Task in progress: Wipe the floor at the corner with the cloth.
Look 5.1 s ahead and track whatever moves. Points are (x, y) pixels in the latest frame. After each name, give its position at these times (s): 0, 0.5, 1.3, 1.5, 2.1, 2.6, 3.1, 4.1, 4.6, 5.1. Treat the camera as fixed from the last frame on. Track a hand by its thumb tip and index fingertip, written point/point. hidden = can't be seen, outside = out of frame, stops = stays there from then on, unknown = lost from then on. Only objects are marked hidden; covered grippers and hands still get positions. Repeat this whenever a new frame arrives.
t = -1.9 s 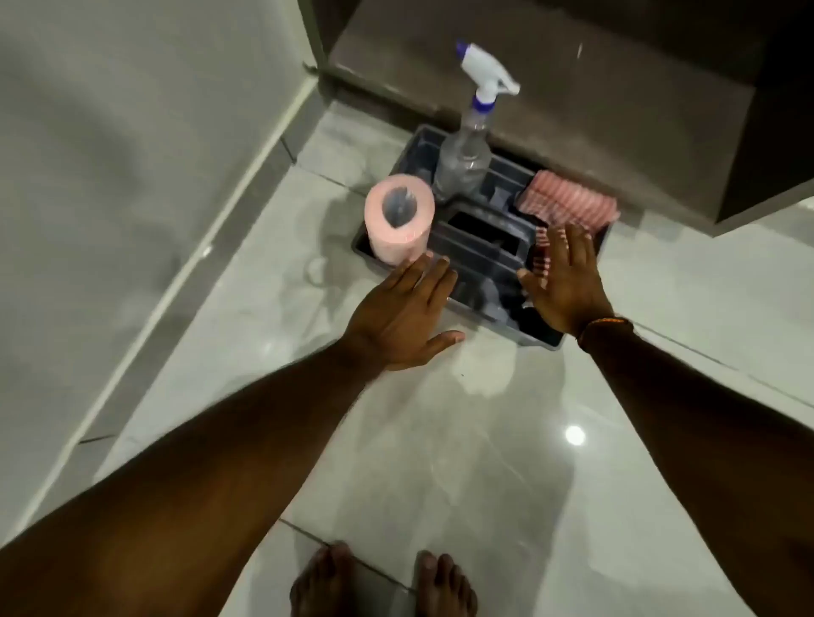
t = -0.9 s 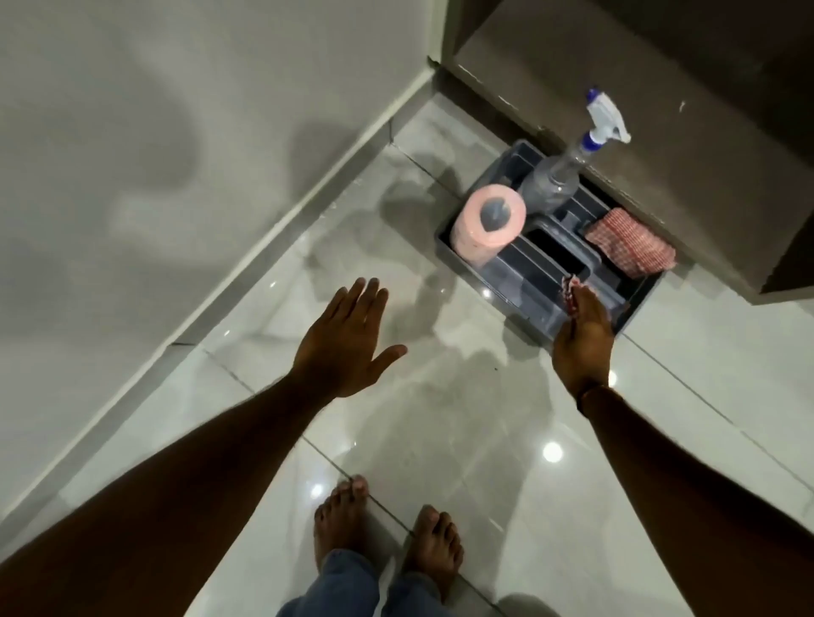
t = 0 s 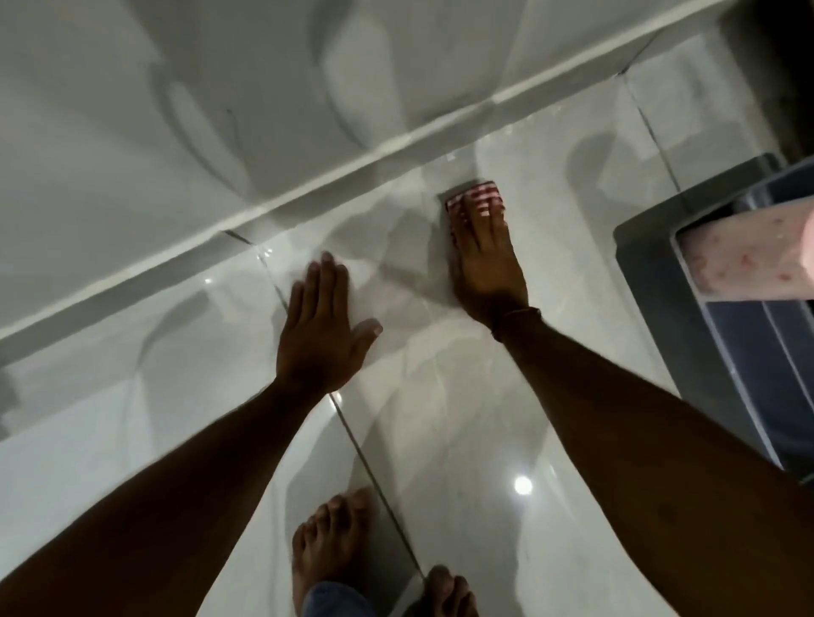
folded red and white striped cloth: (476, 204) (571, 124) (437, 167) (427, 173) (358, 206) (562, 112) (566, 111) (316, 224) (459, 155) (595, 100)
left hand: (378, 322)/(336, 268) (379, 309)/(338, 250) (380, 312)/(339, 252) (375, 313)/(332, 256) (351, 322)/(305, 263) (346, 310)/(295, 252) (349, 313)/(297, 252) (311, 307)/(265, 257) (305, 302)/(264, 254) (304, 301)/(262, 254)
right hand: (458, 244)/(462, 204) (544, 154)/(560, 116) (425, 210)/(419, 172) (411, 216)/(407, 179) (353, 253)/(340, 215) (535, 150)/(545, 115) (539, 154)/(547, 125) (307, 270)/(304, 234) (452, 192)/(444, 159) (563, 121)/(567, 94)

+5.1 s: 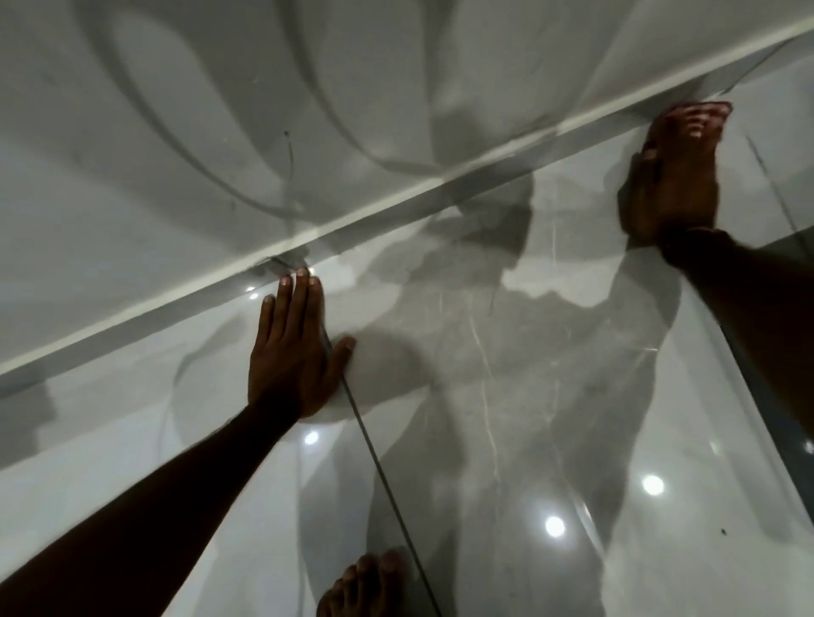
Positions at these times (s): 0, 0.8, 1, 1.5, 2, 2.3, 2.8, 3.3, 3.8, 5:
folded red and white striped cloth: (693, 123) (357, 257) (353, 258) (581, 164) (710, 120) (543, 182) (353, 259) (511, 191) (713, 111) (348, 262)
left hand: (345, 333)/(305, 280) (315, 334)/(289, 289) stops
right hand: (651, 146)/(655, 117) (346, 302)/(343, 264) (346, 305)/(337, 268) (561, 201)/(563, 165) (654, 156)/(683, 126) (510, 222)/(524, 185) (338, 313)/(336, 272) (509, 234)/(496, 194) (672, 138)/(693, 102) (345, 312)/(333, 275)

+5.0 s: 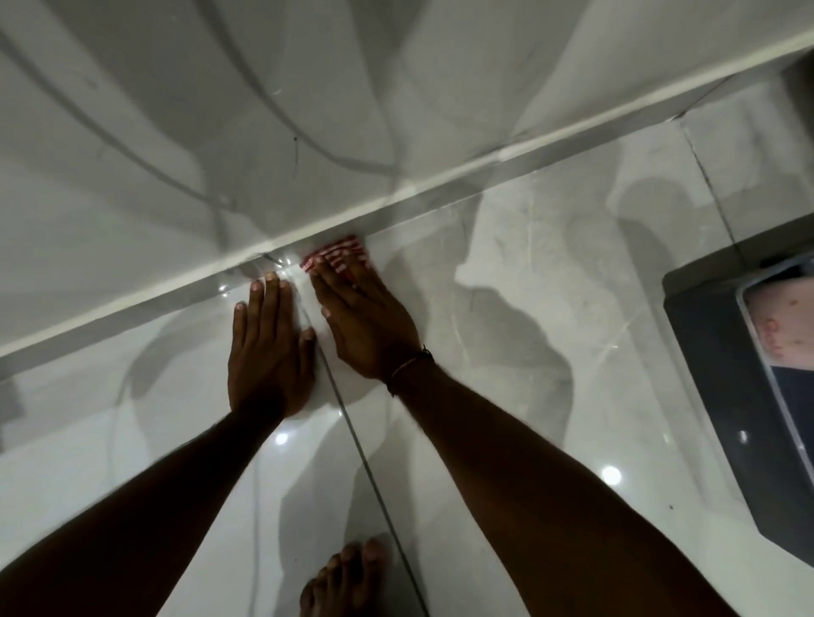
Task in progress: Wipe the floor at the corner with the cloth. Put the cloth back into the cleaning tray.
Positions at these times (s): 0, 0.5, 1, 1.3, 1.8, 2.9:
folded red and white striped cloth: (337, 260) (498, 201) (656, 144) (427, 224) (351, 278) hidden

